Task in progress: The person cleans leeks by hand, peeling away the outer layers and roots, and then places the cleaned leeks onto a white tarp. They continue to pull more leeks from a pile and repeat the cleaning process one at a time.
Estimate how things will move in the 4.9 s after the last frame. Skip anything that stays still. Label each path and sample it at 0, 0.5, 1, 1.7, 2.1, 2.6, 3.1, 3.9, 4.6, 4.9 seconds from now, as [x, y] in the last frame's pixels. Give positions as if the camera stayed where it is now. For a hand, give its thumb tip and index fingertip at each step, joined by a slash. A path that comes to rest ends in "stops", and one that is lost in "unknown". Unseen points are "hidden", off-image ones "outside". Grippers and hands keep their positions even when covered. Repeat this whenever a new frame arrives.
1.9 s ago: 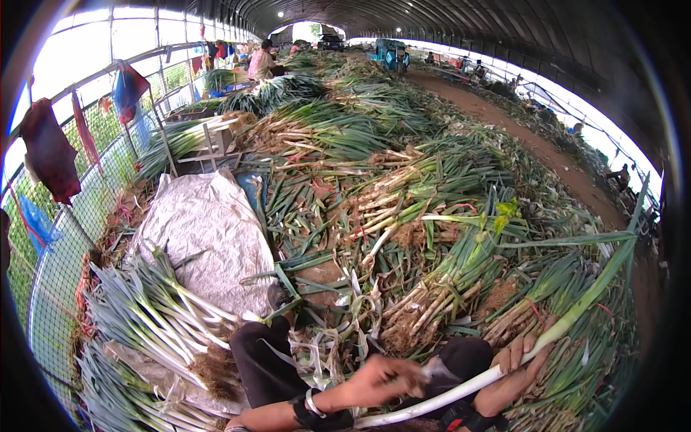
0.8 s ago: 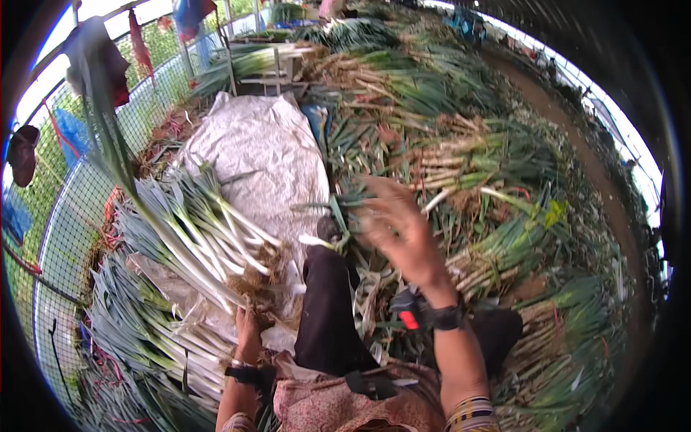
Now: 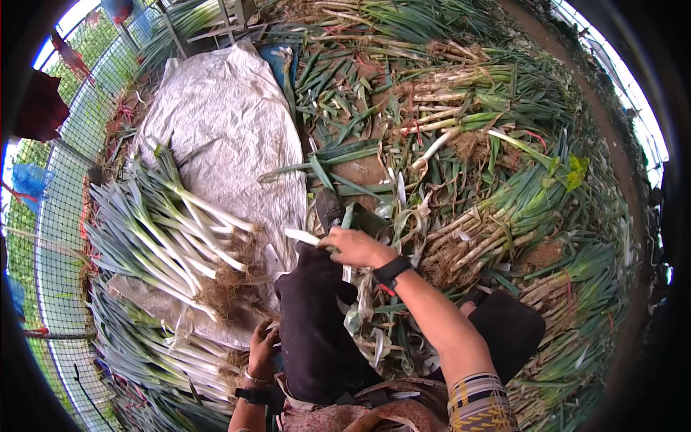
white and green leek leaf scrap: [311, 239] [424, 313] hidden hidden hidden hidden hidden hidden hidden hidden
bunch of leek peelings and leaves: [376, 319] [376, 319] [376, 309] [398, 266] [353, 270] hidden hidden hidden hidden hidden
yellow-green leafy sprig: [574, 172] [574, 172] [574, 172] [574, 172] [574, 172] [574, 172] [574, 172] [582, 173] [533, 226] [536, 253]
left hand: [277, 328]/[272, 316] [294, 305]/[279, 259] [318, 285]/[293, 290] [368, 280]/[374, 288] [341, 306]/[330, 290] [447, 232]/[431, 191] unknown
right hand: [340, 249]/[328, 238] [426, 316]/[425, 312] [437, 310]/[445, 318] [372, 308]/[375, 303] [339, 306]/[334, 302] [643, 299]/[638, 284] [589, 256]/[583, 229] [580, 273]/[577, 255] [575, 269]/[573, 253] [502, 283]/[517, 246]

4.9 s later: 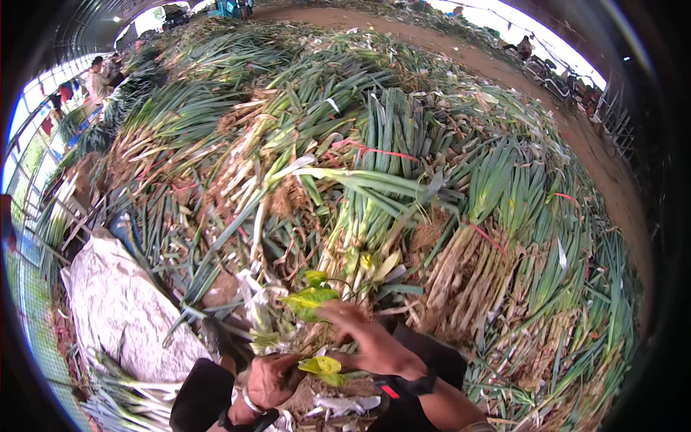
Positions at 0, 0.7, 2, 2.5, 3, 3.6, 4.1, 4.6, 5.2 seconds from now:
yellow-green leafy sprig: [315, 329] outside hidden hidden hidden hidden hidden hidden hidden
long curved leek: [351, 178] [351, 178] [345, 182] [406, 202] [480, 331] [354, 290] [349, 302] [447, 248] [383, 359]
left hand: [305, 369]/[305, 359] outside [262, 323]/[266, 310] [294, 356]/[299, 333] [361, 359]/[352, 316] [358, 386]/[358, 368] [303, 413]/[312, 398] [264, 426]/[244, 402] [296, 426]/[313, 415]
right hand: [331, 355]/[320, 313] [276, 418]/[262, 402] [356, 189]/[349, 173] [454, 241]/[449, 220] [572, 358]/[572, 331] [330, 297]/[306, 271] [344, 249]/[328, 252] [507, 198]/[498, 227] [452, 272]/[442, 298]

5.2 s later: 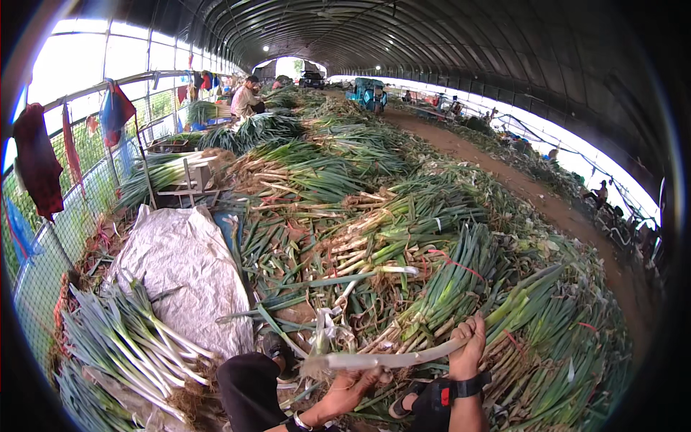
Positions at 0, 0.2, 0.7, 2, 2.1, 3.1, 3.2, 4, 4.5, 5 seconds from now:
long curved leek: [437, 352] [443, 351] [431, 353] [411, 354] [410, 354] [397, 374] [399, 382] [449, 378] [396, 370] [366, 364]
left hand: [378, 369]/[387, 370] [284, 348]/[307, 359] [363, 361]/[372, 365] [333, 357]/[336, 355] [335, 355]/[336, 348] [333, 355]/[335, 361] [311, 351]/[317, 356] [376, 388]/[381, 361] [347, 392]/[354, 369] [346, 380]/[358, 349]
right hand: [485, 311]/[477, 327] [495, 317]/[490, 326] [487, 316]/[481, 319] [457, 323]/[463, 320] [455, 323]/[460, 320] [448, 343]/[448, 338] [463, 343]/[461, 335] [493, 350]/[488, 352] [488, 336]/[480, 325] [419, 352]/[412, 348]

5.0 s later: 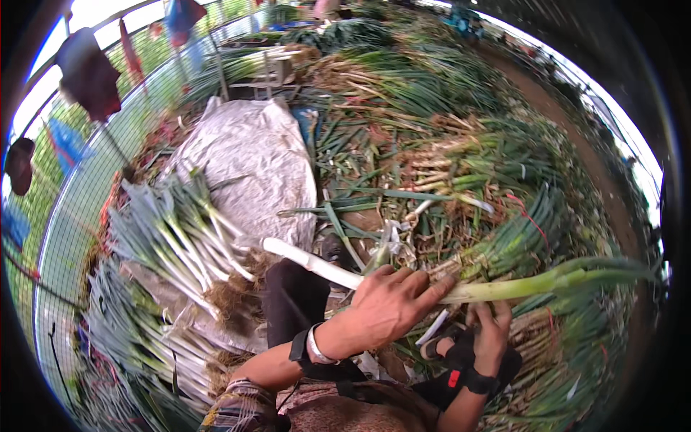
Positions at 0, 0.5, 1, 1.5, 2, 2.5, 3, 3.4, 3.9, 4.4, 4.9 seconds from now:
long curved leek: [453, 293] [445, 328] [445, 336] [453, 327] [134, 128] hidden hidden hidden hidden hidden hidden
thick leek with broad leaves: hidden hidden hidden hidden hidden hidden [482, 260] [458, 261] [474, 244] [459, 253] [506, 271]
left hand: [425, 306]/[452, 273] [428, 344]/[443, 308] [416, 343]/[436, 317] [441, 339]/[457, 310] [115, 181]/[98, 168] [231, 284]/[212, 259] [388, 258]/[400, 233] [413, 284]/[412, 274] [439, 272]/[430, 274] [331, 320]/[321, 304] [426, 329]/[422, 317]
right hand: [495, 296]/[488, 289] [581, 296]/[590, 274] [524, 303]/[521, 308] [432, 328]/[428, 322] [422, 319]/[422, 311] [453, 312]/[453, 305] [530, 274]/[522, 273] [525, 292]/[521, 294] [515, 281]/[510, 280] [472, 245]/[461, 242] [525, 266]/[523, 258]

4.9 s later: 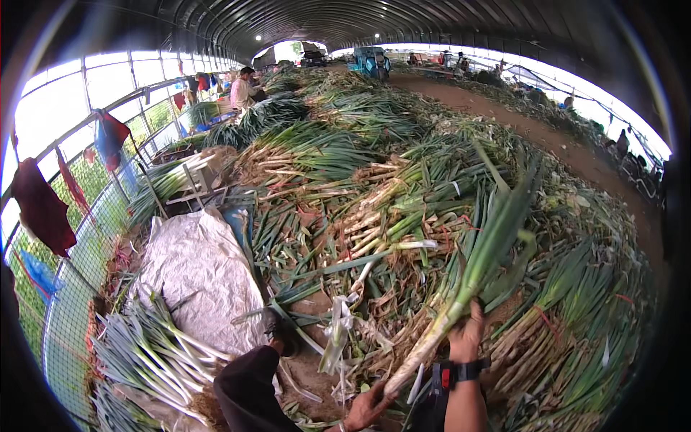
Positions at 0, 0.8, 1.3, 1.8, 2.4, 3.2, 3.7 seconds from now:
thick leek with broad leaves: [453, 311] [443, 291] [474, 316] [461, 324] [469, 324] [460, 330] [476, 346]
left hand: [390, 393]/[384, 382] [375, 383]/[374, 374] [393, 349]/[389, 336] [455, 313]/[452, 314] [445, 336]/[443, 318] [274, 378]/[273, 380] [366, 381]/[373, 348]
right hand: [472, 298]/[469, 289] [474, 292]/[461, 276] [499, 302]/[492, 292] [467, 317]/[469, 306] [484, 305]/[477, 300] [494, 297]/[492, 297] [532, 305]/[524, 291]

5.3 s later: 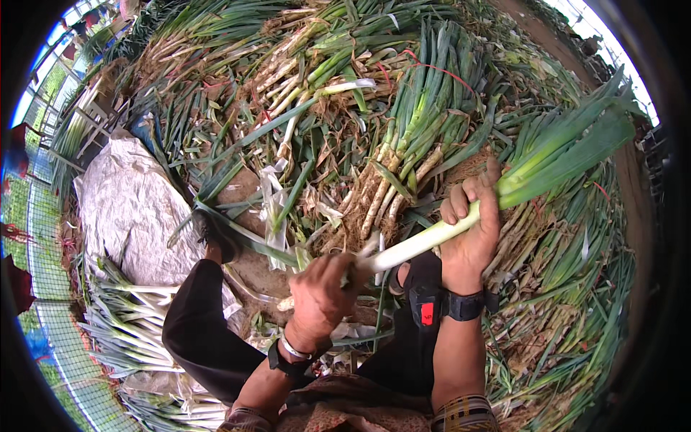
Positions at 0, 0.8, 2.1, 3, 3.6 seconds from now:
thick leek with broad leaves: [448, 229] [408, 264] [489, 288] hidden hidden
left hand: [351, 268]/[352, 259] [128, 295]/[139, 293] [161, 261]/[166, 256] [173, 379]/[153, 373] [347, 221]/[342, 205]
right hand: [488, 179]/[490, 158] [520, 190]/[508, 176] [578, 282]/[590, 276] [285, 295]/[279, 245] [487, 207]/[474, 187]

